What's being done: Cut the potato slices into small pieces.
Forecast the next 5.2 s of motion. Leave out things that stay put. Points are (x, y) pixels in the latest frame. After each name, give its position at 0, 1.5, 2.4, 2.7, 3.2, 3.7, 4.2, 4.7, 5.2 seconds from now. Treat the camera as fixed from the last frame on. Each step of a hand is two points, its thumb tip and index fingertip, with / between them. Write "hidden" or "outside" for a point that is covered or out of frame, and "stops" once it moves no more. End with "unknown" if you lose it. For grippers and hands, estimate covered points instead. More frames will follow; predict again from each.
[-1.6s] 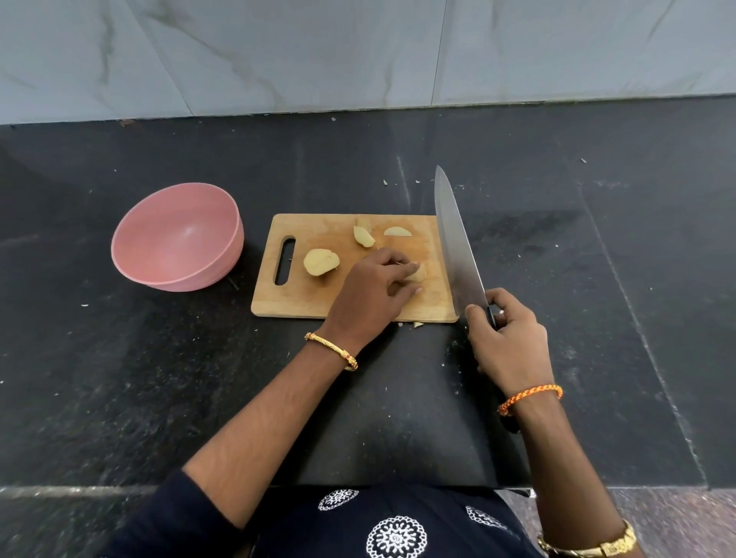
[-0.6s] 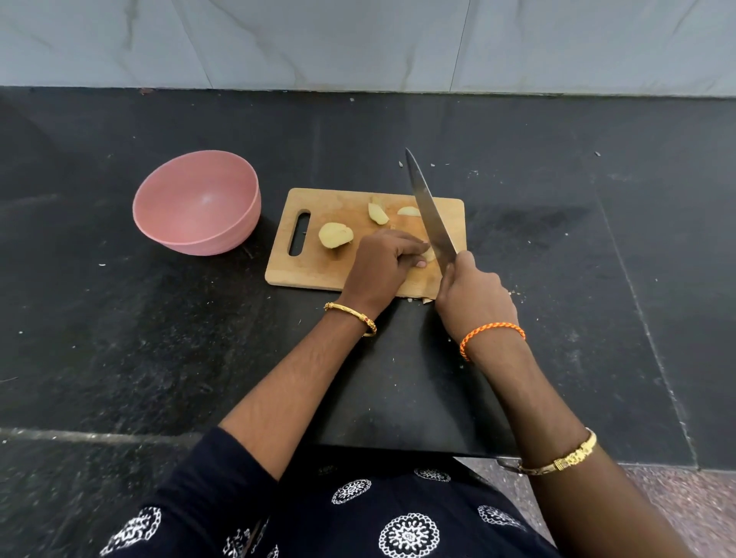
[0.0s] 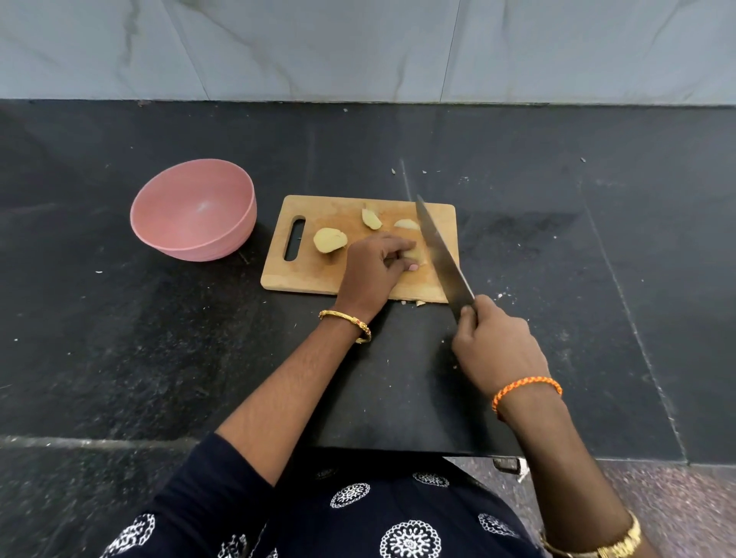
chef's knife with black handle: (452, 282) (446, 260) (432, 252) (427, 251) (426, 258) (456, 291) (425, 258) (419, 260) (438, 309)
left hand: (413, 260)/(410, 239) (405, 255)/(407, 240) (405, 256)/(408, 241) (405, 254)/(406, 242) (404, 257)/(407, 244) (408, 258)/(405, 247) (403, 255)/(400, 243) stops
right hand: (468, 305)/(473, 323) (458, 282)/(461, 301) (440, 272)/(442, 285) (437, 273)/(441, 288) (430, 285)/(436, 283) (465, 316)/(465, 338) (433, 278)/(434, 290) (429, 295)/(433, 291) (450, 333)/(452, 350)

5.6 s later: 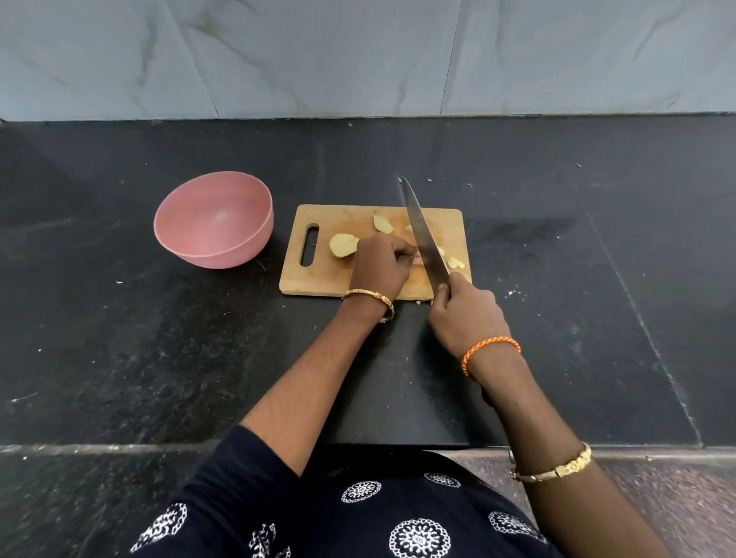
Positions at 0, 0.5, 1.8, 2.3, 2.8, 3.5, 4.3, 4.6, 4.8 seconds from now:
chef's knife with black handle: (434, 263) (426, 268) (445, 261) (454, 261) (454, 259) (451, 253) (442, 249) (457, 244) (448, 241)
thick potato wedge: (382, 224) (382, 224) (382, 224) (382, 224) (382, 224) (396, 208) (402, 222) (378, 215) (386, 226)
left hand: (414, 255)/(412, 245) (408, 255)/(414, 246) (416, 217)/(411, 217) (412, 234)/(415, 232) (407, 217)/(406, 195) (382, 219)/(395, 204) (404, 219)/(401, 214) (377, 216)/(373, 213) (380, 224)/(378, 221)
right hand: (442, 282)/(443, 294) (432, 299)/(437, 295) (449, 287)/(452, 283) (465, 273)/(459, 282) (463, 270)/(456, 280) (458, 270)/(451, 288) (453, 263)/(447, 282) (462, 256)/(455, 272) (457, 256)/(451, 276)

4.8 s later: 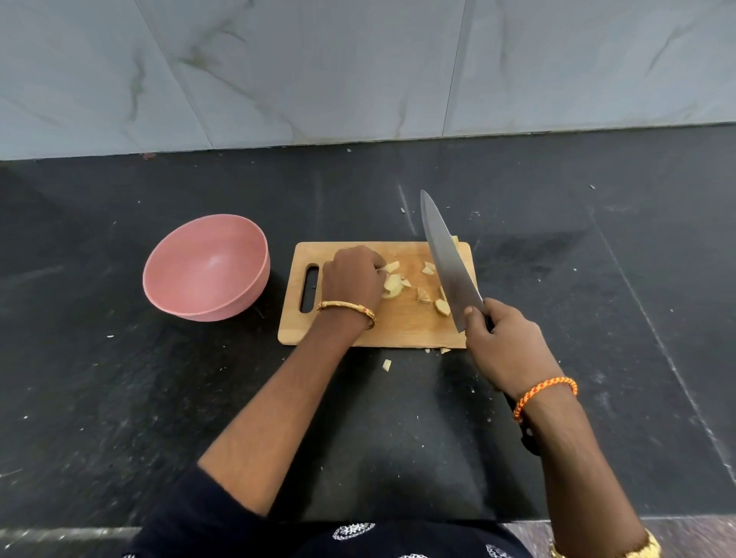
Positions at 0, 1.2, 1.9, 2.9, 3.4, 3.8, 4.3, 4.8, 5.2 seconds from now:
chef's knife with black handle: (458, 288) (455, 297) (458, 295) (442, 324) (423, 320) (421, 326) (432, 338) (415, 323) (435, 352)
thick potato wedge: (390, 267) (383, 272) (384, 281) stops
curved potato slice: (393, 290) (388, 282) (405, 303) (404, 300) (401, 301) stops
left hand: (384, 265)/(381, 260) (377, 279)/(376, 267) (400, 307)/(401, 292) (398, 306)/(399, 291) (398, 307)/(394, 290) stops
right hand: (469, 306)/(462, 326) (464, 313)/(459, 337) (467, 313)/(461, 334) (452, 348)/(461, 377) (432, 344)/(439, 364) (431, 352)/(436, 364) (442, 361)/(444, 382) (427, 351)/(434, 366) (447, 378)/(454, 398)

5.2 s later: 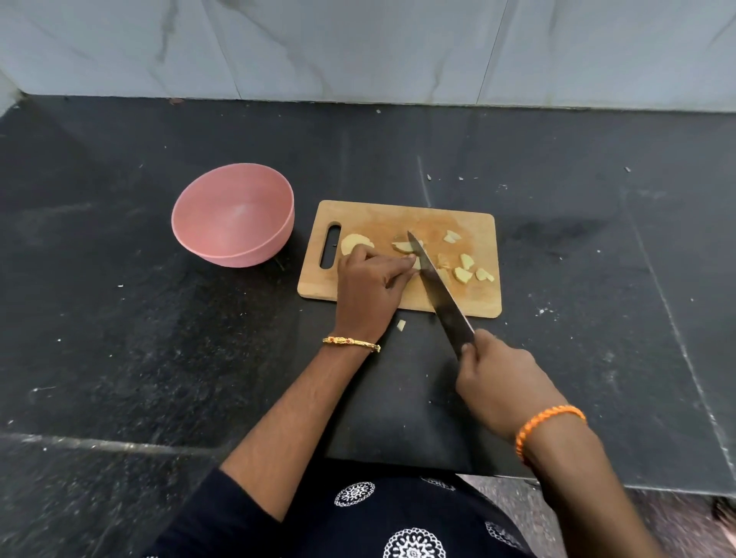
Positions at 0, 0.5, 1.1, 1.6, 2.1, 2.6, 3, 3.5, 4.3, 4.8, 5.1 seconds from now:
chef's knife with black handle: (451, 315) (436, 275) (430, 277) (452, 314) (434, 278) (430, 276) (424, 287) (455, 272) (460, 279) (439, 268) (437, 274)
left hand: (415, 269)/(412, 254) (415, 264)/(410, 254) (413, 264)/(412, 259) (410, 262)/(409, 257) (403, 261)/(406, 258) (404, 261)/(403, 253) (404, 258)/(404, 253) (421, 242)/(418, 231) (412, 238)/(413, 235) (407, 238)/(406, 224) (404, 238)/(402, 219)
right hand: (461, 341)/(465, 360) (446, 297)/(447, 314) (439, 303)/(446, 315) (464, 338)/(468, 363) (445, 299)/(445, 316) (443, 299)/(444, 314) (435, 309)/(440, 324) (466, 293)/(463, 311) (469, 297)/(466, 317) (451, 285)/(450, 300) (450, 297)/(445, 299)

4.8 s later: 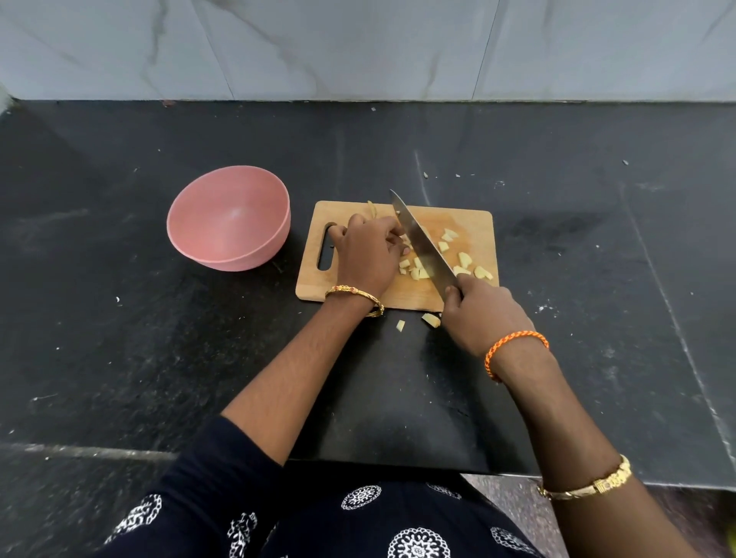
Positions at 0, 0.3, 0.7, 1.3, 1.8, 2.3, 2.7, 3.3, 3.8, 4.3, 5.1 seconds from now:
chef's knife with black handle: (437, 267) (435, 273) (454, 274) (505, 261) (487, 264) (477, 277) (492, 279) (498, 279) (506, 279) (518, 269) (494, 266)
left hand: (405, 237)/(403, 223) (402, 237)/(399, 218) (407, 230)/(400, 217) (385, 208)/(393, 208) (461, 220)/(434, 222) (435, 234)/(441, 223) (449, 196)/(428, 201) (445, 201)/(437, 202) (431, 204)/(430, 205) (427, 242)/(432, 234) (464, 336)/(433, 309)
right hand: (449, 284)/(449, 299) (448, 296)/(444, 298) (468, 291)/(465, 313) (518, 285)/(515, 306) (489, 286)/(486, 307) (483, 301)/(482, 322) (493, 303)/(488, 318) (506, 304)/(503, 323) (512, 302)/(506, 315) (517, 291)/(515, 306) (494, 287)/(489, 299)

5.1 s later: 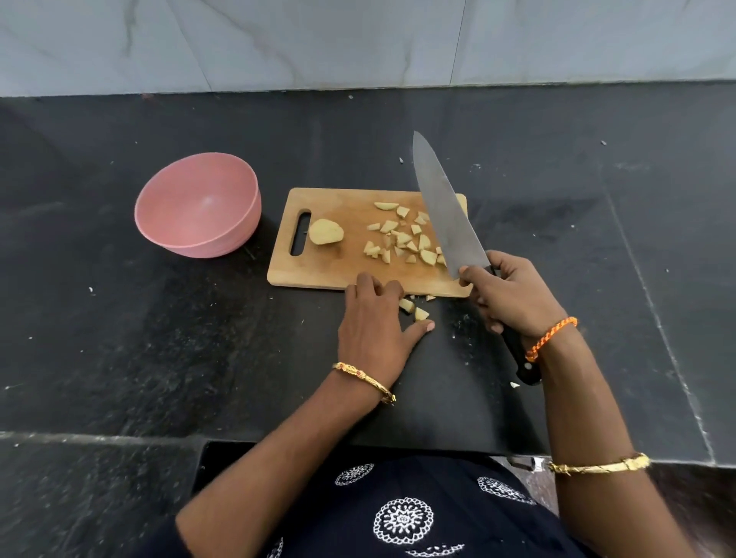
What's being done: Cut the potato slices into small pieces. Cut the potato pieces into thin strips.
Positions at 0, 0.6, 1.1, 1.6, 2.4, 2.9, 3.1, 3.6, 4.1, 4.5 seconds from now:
chef's knife with black handle: (462, 245) (481, 255) (483, 246) (480, 241) (490, 250) (488, 253) (492, 251) (445, 245) (412, 222) (415, 225)
left hand: (433, 317)/(404, 292) (419, 263)/(417, 234) (448, 280)/(422, 286) (401, 244)/(400, 238) (389, 309)/(392, 297) (399, 219)/(401, 206) (368, 214)/(352, 197) (360, 193)/(362, 181) (374, 192)/(376, 197) (374, 190)/(375, 193)
right hand: (462, 267)/(459, 279) (475, 277)/(475, 291) (481, 268)/(480, 281) (476, 264)/(476, 277) (488, 271)/(483, 282) (485, 275)/(485, 289) (490, 278)/(491, 272) (451, 273)/(453, 245) (424, 226)/(420, 215) (431, 231)/(425, 218)

